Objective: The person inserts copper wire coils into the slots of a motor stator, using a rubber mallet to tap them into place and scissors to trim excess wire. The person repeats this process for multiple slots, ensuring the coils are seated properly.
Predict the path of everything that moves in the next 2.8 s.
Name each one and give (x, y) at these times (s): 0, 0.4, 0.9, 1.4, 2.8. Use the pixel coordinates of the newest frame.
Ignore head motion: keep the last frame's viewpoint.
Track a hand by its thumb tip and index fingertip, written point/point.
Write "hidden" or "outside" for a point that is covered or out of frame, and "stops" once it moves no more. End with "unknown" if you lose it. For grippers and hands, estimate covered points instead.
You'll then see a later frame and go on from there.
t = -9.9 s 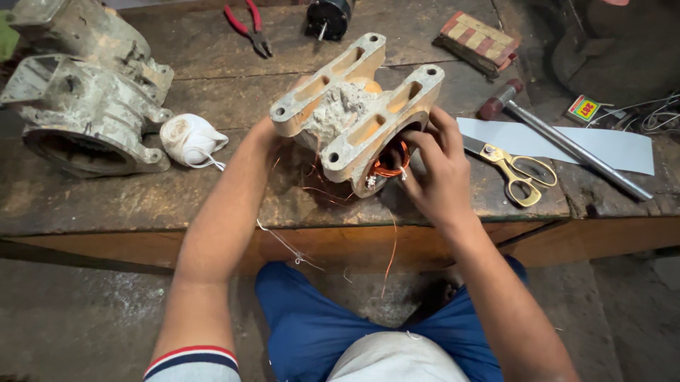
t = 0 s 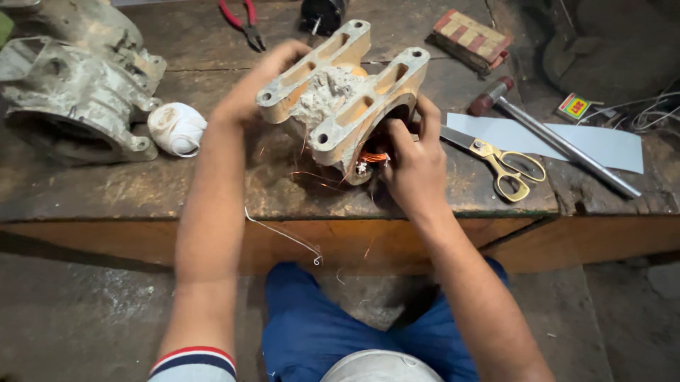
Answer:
gold-handled scissors: (492, 157) (492, 157) (495, 180) (506, 274) (461, 225)
white insulation paper strip: (545, 141) (545, 141) (545, 141) (542, 157) (528, 151)
left hand: (307, 75)/(317, 62) (339, 288)/(340, 297) (441, 173)/(455, 145) (458, 211)/(458, 184) (450, 171)/(445, 135)
right hand: (388, 152)/(388, 123) (423, 163)/(406, 133) (482, 221)/(489, 199) (489, 301)/(476, 302) (456, 258)/(445, 263)

